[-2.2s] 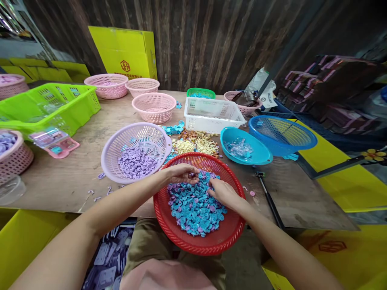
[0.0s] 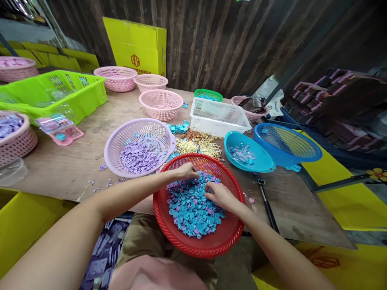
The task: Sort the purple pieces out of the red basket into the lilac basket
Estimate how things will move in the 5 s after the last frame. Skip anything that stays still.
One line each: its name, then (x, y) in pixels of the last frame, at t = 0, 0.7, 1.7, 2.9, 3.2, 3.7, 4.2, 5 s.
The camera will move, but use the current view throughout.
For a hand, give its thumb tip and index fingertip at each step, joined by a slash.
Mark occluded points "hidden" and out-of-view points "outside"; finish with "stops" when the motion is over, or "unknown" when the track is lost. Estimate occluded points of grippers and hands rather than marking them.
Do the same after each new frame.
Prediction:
handful of purple pieces: hidden hidden hidden hidden (219, 176) (216, 183) hidden hidden
left hand: (199, 178)/(197, 179) (200, 172)/(196, 174) (186, 185)/(186, 180) (189, 176)/(186, 179) (180, 182)/(179, 186) (187, 187)/(184, 185) (175, 154)/(177, 161) (136, 146)/(132, 137)
right hand: (206, 195)/(207, 193) (211, 193)/(209, 195) (205, 177)/(207, 178) (204, 180)/(209, 183) (216, 171)/(220, 176) (211, 174)/(213, 179) (206, 178)/(207, 178) (152, 136)/(154, 139)

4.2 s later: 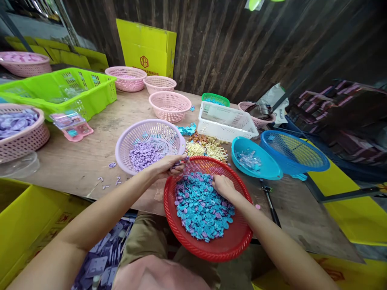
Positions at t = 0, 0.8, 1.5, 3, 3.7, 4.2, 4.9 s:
left hand: (187, 157)/(188, 163) (147, 146)/(142, 137) (184, 190)/(184, 193) (201, 188)/(202, 187) (215, 182)/(212, 183) (205, 181)/(209, 181) (208, 190)/(203, 187)
right hand: (213, 182)/(214, 182) (165, 137)/(165, 140) (213, 199)/(206, 201) (226, 211)/(224, 211) (230, 193)/(224, 190) (222, 190)/(221, 191) (218, 192)/(218, 195)

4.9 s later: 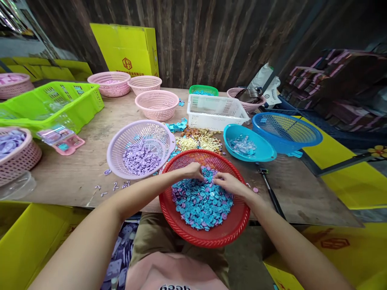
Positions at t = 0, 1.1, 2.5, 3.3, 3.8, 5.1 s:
left hand: (205, 182)/(200, 179) (210, 179)/(210, 181) (160, 149)/(158, 153) (161, 159)/(164, 151) (175, 175)/(184, 175) (136, 170)/(135, 168)
right hand: (213, 182)/(214, 184) (218, 179)/(219, 180) (169, 150)/(169, 152) (214, 174)/(214, 174) (180, 183)/(177, 184) (184, 174)/(185, 174)

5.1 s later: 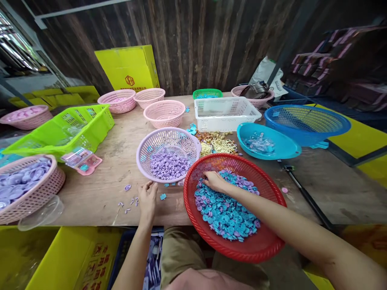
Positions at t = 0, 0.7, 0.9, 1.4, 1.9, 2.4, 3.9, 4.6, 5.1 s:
left hand: (157, 183)/(155, 181) (149, 176)/(136, 168) (197, 181)/(201, 171) (202, 193)/(207, 188) (204, 189)/(208, 189) (214, 194)/(221, 188) (211, 185)/(213, 184) (213, 181)/(210, 184) (209, 184)/(208, 183)
right hand: (204, 182)/(204, 181) (205, 182)/(206, 181) (209, 182)/(209, 183) (234, 163)/(236, 168) (213, 183)/(210, 181) (237, 194)/(232, 195) (221, 183)/(219, 185) (221, 174)/(226, 180) (220, 184)/(215, 180)

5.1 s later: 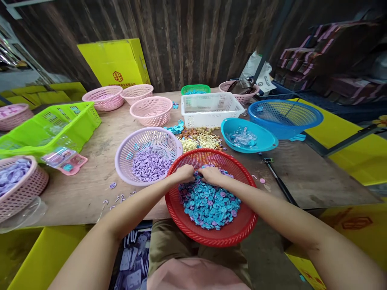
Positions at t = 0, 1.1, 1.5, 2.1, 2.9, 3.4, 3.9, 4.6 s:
left hand: (193, 178)/(192, 177) (174, 167)/(178, 163) (147, 155)/(145, 147) (189, 187)/(193, 187) (193, 203)/(192, 202) (195, 206)/(201, 193) (190, 205)/(193, 205) unknown
right hand: (204, 177)/(200, 174) (199, 172)/(200, 173) (161, 155)/(160, 149) (234, 211)/(223, 216) (229, 185)/(223, 179) (230, 195)/(222, 191) (216, 207)/(214, 208) (219, 180)/(217, 182)

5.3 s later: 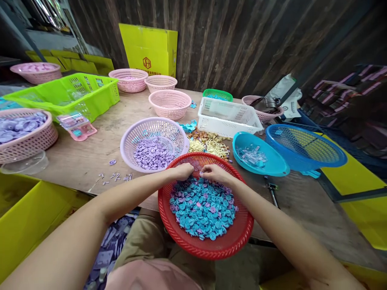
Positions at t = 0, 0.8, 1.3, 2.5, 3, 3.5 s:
left hand: (187, 175)/(189, 176) (187, 178)/(189, 178) (188, 182)/(189, 180) (191, 172)/(195, 176) (189, 183)/(190, 184) (194, 175)/(194, 181)
right hand: (201, 176)/(201, 176) (210, 171)/(208, 168) (196, 181)/(196, 181) (200, 176)/(202, 178) (212, 163)/(212, 167) (198, 185)/(198, 184)

